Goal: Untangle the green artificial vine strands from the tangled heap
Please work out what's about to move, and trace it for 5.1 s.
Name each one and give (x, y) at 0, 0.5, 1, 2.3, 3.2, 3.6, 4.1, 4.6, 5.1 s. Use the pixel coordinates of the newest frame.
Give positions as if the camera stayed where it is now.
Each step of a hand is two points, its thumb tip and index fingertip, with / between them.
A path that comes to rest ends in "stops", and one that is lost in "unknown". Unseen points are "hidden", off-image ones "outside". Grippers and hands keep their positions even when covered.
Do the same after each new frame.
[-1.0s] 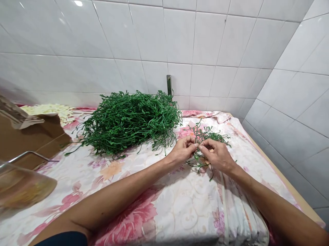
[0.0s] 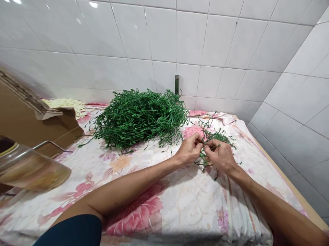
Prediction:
green artificial vine strand: (204, 141) (205, 143) (206, 145) (205, 143) (206, 148) (205, 146) (204, 143) (205, 146) (205, 147)
right hand: (205, 147)/(205, 148) (207, 146)/(207, 151) (205, 150)/(206, 153) (202, 150)/(208, 153) (205, 152)/(212, 159) (205, 151)/(210, 158) (205, 149)/(211, 157) (204, 152)/(209, 161) (204, 150)/(208, 162)

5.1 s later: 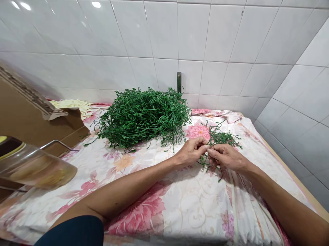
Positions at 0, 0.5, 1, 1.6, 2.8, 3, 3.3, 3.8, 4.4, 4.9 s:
green artificial vine strand: (208, 146) (206, 146) (205, 139) (207, 142) (208, 146) (208, 146) (206, 147) (203, 138) (205, 135) (201, 129)
left hand: (210, 147)/(206, 150) (203, 144)/(201, 147) (207, 137)/(202, 141) (209, 141)/(204, 143) (213, 146)/(204, 150) (213, 146)/(202, 151) (209, 147)/(200, 150) (202, 135)/(195, 141) (205, 136)/(201, 140) (204, 133)/(200, 136)
right hand: (207, 150)/(212, 162) (203, 154)/(208, 162) (217, 144)/(215, 146) (212, 146)/(209, 145) (211, 149)/(211, 152) (210, 149)/(210, 153) (208, 151)/(208, 155) (212, 147)/(212, 149) (220, 140)/(218, 138) (204, 157)/(201, 153)

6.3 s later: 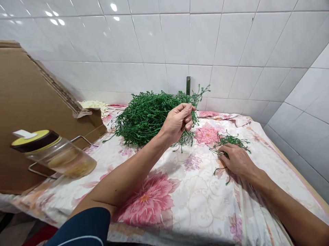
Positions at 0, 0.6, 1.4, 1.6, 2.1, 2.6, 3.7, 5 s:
green artificial vine strand: (193, 108) (214, 132) (220, 141) (221, 142) (220, 142) (220, 148) (216, 147) (217, 151)
left hand: (195, 106)/(194, 112) (216, 133)/(211, 136) (215, 143)/(214, 144) (215, 144)/(213, 145) (217, 144)/(213, 146) (223, 154)/(205, 155) (223, 146)/(214, 152) (226, 149)/(210, 152)
right hand: (221, 154)/(219, 153) (230, 141)/(226, 139) (230, 141)/(228, 145) (230, 141)/(229, 146) (229, 143)/(227, 147) (228, 142)/(228, 148) (222, 152)/(218, 148) (224, 150)/(220, 150)

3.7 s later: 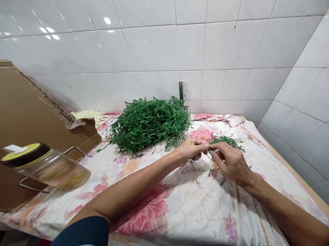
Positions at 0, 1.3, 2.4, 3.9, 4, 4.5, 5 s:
left hand: (213, 147)/(206, 154) (216, 150)/(203, 154) (210, 148)/(205, 152) (214, 148)/(210, 150) (214, 149)/(210, 150) (215, 147)/(208, 149) (215, 144)/(210, 146)
right hand: (214, 153)/(209, 149) (216, 151)/(212, 151) (212, 148)/(211, 151) (214, 149)/(216, 151) (214, 151)/(216, 152) (212, 152)/(216, 152) (211, 145)/(214, 150)

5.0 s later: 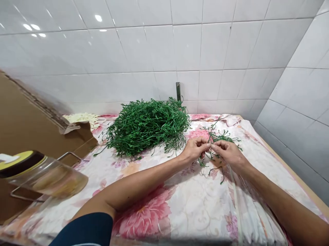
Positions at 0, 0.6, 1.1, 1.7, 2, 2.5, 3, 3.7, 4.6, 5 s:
green artificial vine strand: (211, 145) (206, 148) (208, 151) (208, 149) (208, 150) (209, 147) (207, 146) (206, 143) (208, 150) (207, 150)
left hand: (214, 144)/(209, 146) (211, 149)/(206, 150) (212, 150)/(206, 152) (210, 148)/(206, 151) (211, 148)/(204, 155) (211, 145)/(207, 150) (211, 145)/(205, 149) (208, 142)/(204, 147) (212, 151)/(207, 153) (212, 149)/(206, 153)
right hand: (210, 146)/(213, 150) (208, 149)/(211, 153) (210, 153)/(211, 153) (208, 149)/(212, 156) (211, 148)/(211, 151) (211, 149)/(211, 151) (210, 150)/(210, 153) (220, 144)/(218, 146) (213, 151)/(208, 150) (213, 150)/(211, 150)

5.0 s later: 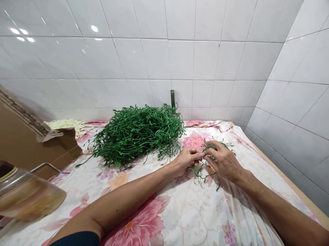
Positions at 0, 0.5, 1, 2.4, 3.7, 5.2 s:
green artificial vine strand: (202, 156) (203, 154) (202, 156) (204, 153) (204, 158) (194, 125)
left hand: (207, 154)/(201, 159) (207, 153)/(200, 159) (202, 155)/(200, 158) (207, 152)/(203, 157) (205, 153)/(199, 158) (194, 129)/(195, 129)
right hand: (208, 156)/(206, 155) (207, 157)/(205, 157) (205, 160)/(202, 161) (206, 156)/(205, 155) (205, 166)/(209, 173) (210, 158)/(208, 158)

